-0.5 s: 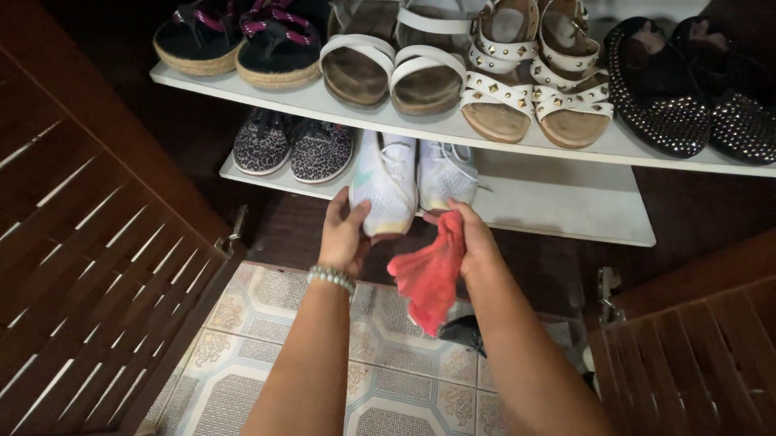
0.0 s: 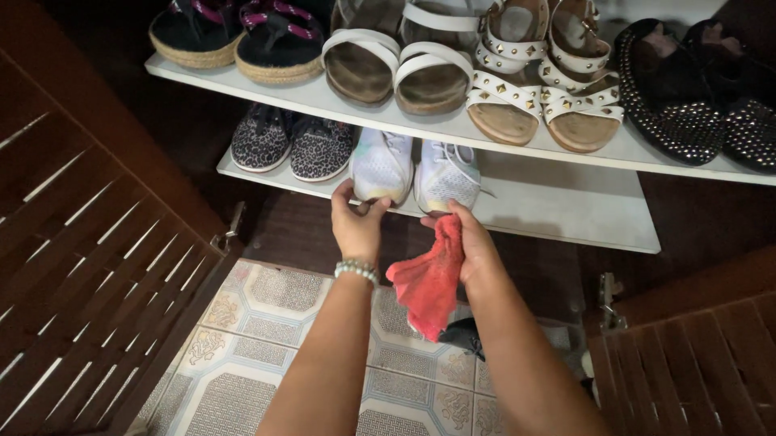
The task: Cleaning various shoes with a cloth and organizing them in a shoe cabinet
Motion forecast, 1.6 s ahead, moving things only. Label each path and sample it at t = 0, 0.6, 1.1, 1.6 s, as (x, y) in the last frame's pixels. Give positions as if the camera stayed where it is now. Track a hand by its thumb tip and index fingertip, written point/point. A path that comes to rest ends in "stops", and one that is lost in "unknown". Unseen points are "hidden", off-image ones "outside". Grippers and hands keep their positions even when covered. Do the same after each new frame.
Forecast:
red cloth: (429, 279) (423, 271) (284, 351) outside
white knit sneaker with mint logo: (381, 167) (376, 165) (328, 173) hidden
white knit sneaker: (447, 177) (439, 175) (391, 183) hidden
left hand: (390, 200)/(354, 181) (385, 197)/(356, 179) (256, 311)/(256, 301) outside
right hand: (452, 200)/(433, 214) (455, 193)/(429, 209) (271, 281)/(274, 288) outside

